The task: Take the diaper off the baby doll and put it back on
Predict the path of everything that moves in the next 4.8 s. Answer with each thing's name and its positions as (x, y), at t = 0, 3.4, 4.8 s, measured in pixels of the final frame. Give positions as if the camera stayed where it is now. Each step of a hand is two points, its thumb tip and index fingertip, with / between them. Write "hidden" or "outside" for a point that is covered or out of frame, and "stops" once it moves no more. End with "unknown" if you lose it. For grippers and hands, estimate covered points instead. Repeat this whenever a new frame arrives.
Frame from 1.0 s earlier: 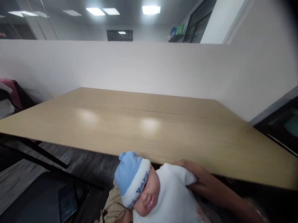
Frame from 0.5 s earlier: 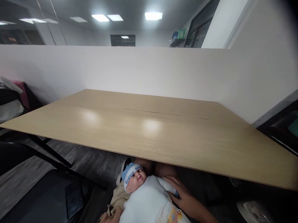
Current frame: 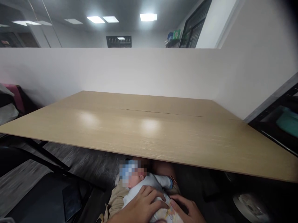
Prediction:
baby doll in white outfit: (147, 198) (138, 199) (144, 201)
white disposable diaper: (168, 213) (171, 187) hidden
left hand: outside/(168, 207) outside/(174, 222) (109, 204)/(104, 186)
right hand: (170, 200)/(168, 198) (178, 191)/(188, 180) (172, 185)/(170, 169)

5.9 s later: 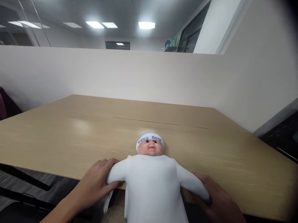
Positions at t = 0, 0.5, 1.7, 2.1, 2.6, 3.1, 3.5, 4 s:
baby doll in white outfit: (154, 195) (152, 161) (152, 120) stops
left hand: (119, 179)/(121, 167) (124, 151)/(122, 145) (131, 116)/(127, 114) (131, 117)/(127, 115) (130, 118)/(129, 113) (130, 118)/(129, 113) (129, 115)/(128, 113) (127, 114)/(126, 115)
right hand: (190, 187)/(189, 178) (178, 156)/(179, 156) (170, 122)/(174, 118) (171, 122)/(178, 116) (171, 123)/(173, 117) (173, 123)/(175, 121) (178, 122)/(175, 119) (179, 122)/(178, 121)

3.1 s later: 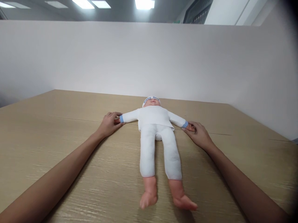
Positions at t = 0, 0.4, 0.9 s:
left hand: (124, 122)/(122, 116) (122, 118)/(121, 116) (119, 117)/(118, 118)
right hand: (183, 128)/(185, 124) (190, 126)/(186, 121) (193, 126)/(189, 125)

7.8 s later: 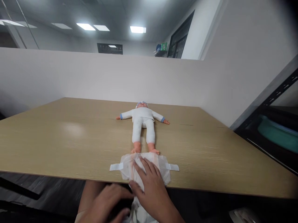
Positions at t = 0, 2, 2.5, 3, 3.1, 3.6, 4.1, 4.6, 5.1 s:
baby doll in white outfit: (143, 118) (142, 106) (140, 111) (141, 118) (141, 118) (142, 121) stops
white disposable diaper: (144, 173) hidden (139, 132) (139, 132) (139, 132) (138, 132) (142, 120) (141, 123) (145, 127)

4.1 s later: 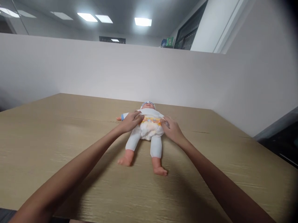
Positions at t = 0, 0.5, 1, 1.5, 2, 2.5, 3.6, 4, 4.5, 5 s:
white disposable diaper: (151, 129) (149, 133) (154, 139) (151, 141) (150, 143) (151, 143) (147, 140) (149, 140) (148, 140) (147, 134)
left hand: (144, 117)/(143, 117) (145, 118)/(142, 125) (157, 123)/(157, 123) (165, 137)/(161, 128) (163, 137)/(160, 128) (164, 135)/(159, 127) (127, 127)/(121, 133) (144, 121)/(142, 128) (141, 123)/(138, 126) (143, 146)/(143, 147)
right hand: (161, 121)/(160, 123) (157, 122)/(156, 125) (170, 137)/(172, 138) (173, 134)/(177, 141) (158, 126)/(160, 130) (162, 136)/(157, 128) (138, 130)/(137, 130) (140, 127)/(138, 118) (143, 124)/(140, 120) (151, 142)/(146, 138)

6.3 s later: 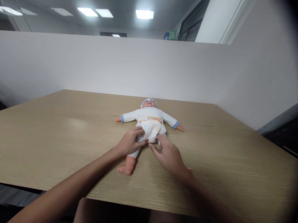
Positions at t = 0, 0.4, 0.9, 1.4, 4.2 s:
baby doll in white outfit: (150, 120) (150, 120) (150, 120) (150, 120) outside
left hand: (148, 139)/(142, 140) (149, 139)/(143, 140) (148, 139)/(142, 138) (147, 135)/(138, 130) outside
right hand: (152, 144)/(154, 144) (152, 143)/(154, 144) (152, 143)/(156, 141) (158, 138)/(161, 138) outside

